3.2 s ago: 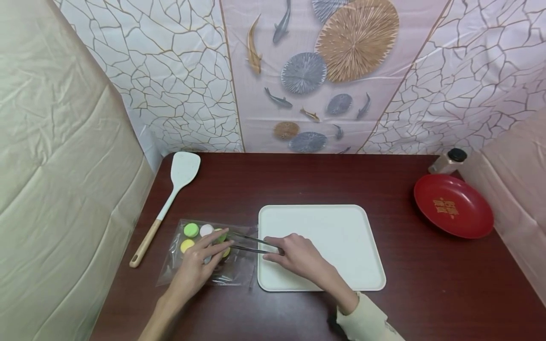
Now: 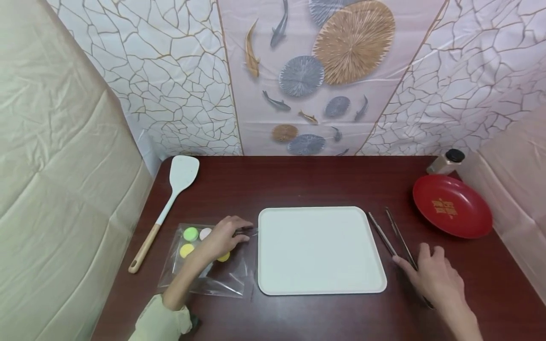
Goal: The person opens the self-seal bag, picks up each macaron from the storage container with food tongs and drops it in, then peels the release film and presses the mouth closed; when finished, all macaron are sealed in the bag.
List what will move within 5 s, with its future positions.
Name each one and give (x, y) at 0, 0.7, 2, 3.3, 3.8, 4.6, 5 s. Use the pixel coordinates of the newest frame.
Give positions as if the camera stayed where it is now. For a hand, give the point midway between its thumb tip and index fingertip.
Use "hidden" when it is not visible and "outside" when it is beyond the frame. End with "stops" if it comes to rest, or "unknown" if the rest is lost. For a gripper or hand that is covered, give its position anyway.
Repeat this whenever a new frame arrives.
green macaron: hidden hidden hidden (206, 248) (209, 245) (235, 255) hidden
clear self-seal bag with macarons: (211, 260) (210, 260) (212, 258) (218, 253) (221, 245) (222, 246) (238, 216)
left hand: (256, 231) (255, 236) (251, 233) (211, 219) (199, 223) (193, 222) (193, 221)
right hand: (403, 252) (244, 320) (237, 290) (264, 241) (263, 232) (260, 225) (196, 234)

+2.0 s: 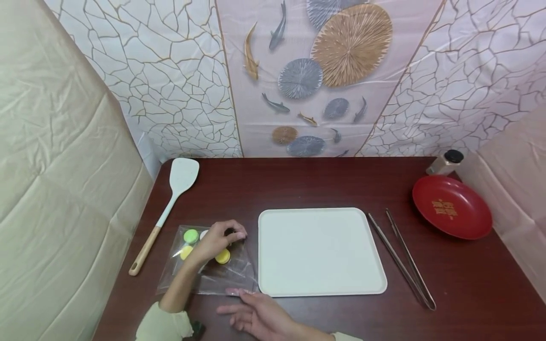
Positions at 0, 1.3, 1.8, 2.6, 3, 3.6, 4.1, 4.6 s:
green macaron: hidden (206, 250) (208, 247) (235, 257) hidden hidden hidden hidden
clear self-seal bag with macarons: (212, 260) (218, 255) (221, 247) (222, 247) (238, 217) (235, 220) stops
left hand: (251, 235) (211, 221) (199, 225) (193, 224) (193, 223) (189, 224) (190, 224) (189, 232)
right hand: (237, 291) (264, 243) (262, 233) (260, 226) (196, 236) (187, 223) (191, 218) (194, 222)

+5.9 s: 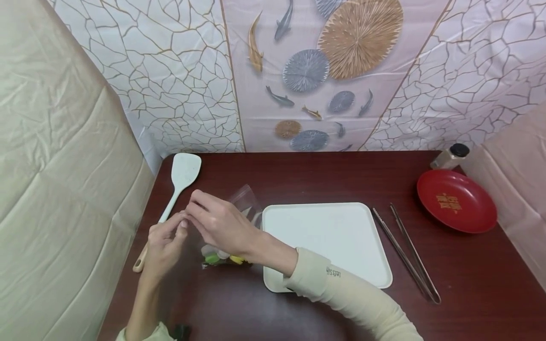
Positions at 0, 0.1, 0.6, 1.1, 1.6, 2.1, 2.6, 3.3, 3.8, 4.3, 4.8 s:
clear self-seal bag with macarons: (227, 248) (227, 248) (224, 243) (230, 236) (230, 239) (231, 241) (233, 243) (235, 235) stops
thin release film strip: hidden hidden (203, 218) (243, 223) (288, 230) (311, 239) (331, 249) (425, 325) (402, 257) (394, 242) (394, 242)
right hand: (195, 214) (197, 214) (215, 218) (257, 224) (303, 229) (337, 237) (369, 247) (430, 298) (402, 233) (395, 214) (309, 198)

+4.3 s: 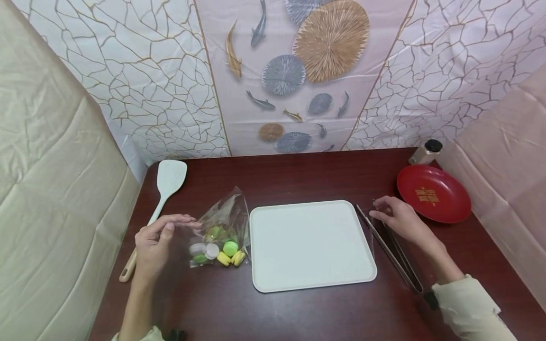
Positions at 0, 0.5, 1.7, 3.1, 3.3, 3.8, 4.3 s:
clear self-seal bag with macarons: (220, 235) (220, 235) (218, 237) (218, 241) (218, 243) stops
left hand: (190, 219) (190, 218) (188, 218) (197, 221) (197, 220) (194, 225) (190, 231)
right hand: (376, 209) (292, 197) (250, 206) (228, 224) (221, 229) (234, 230) (251, 229)

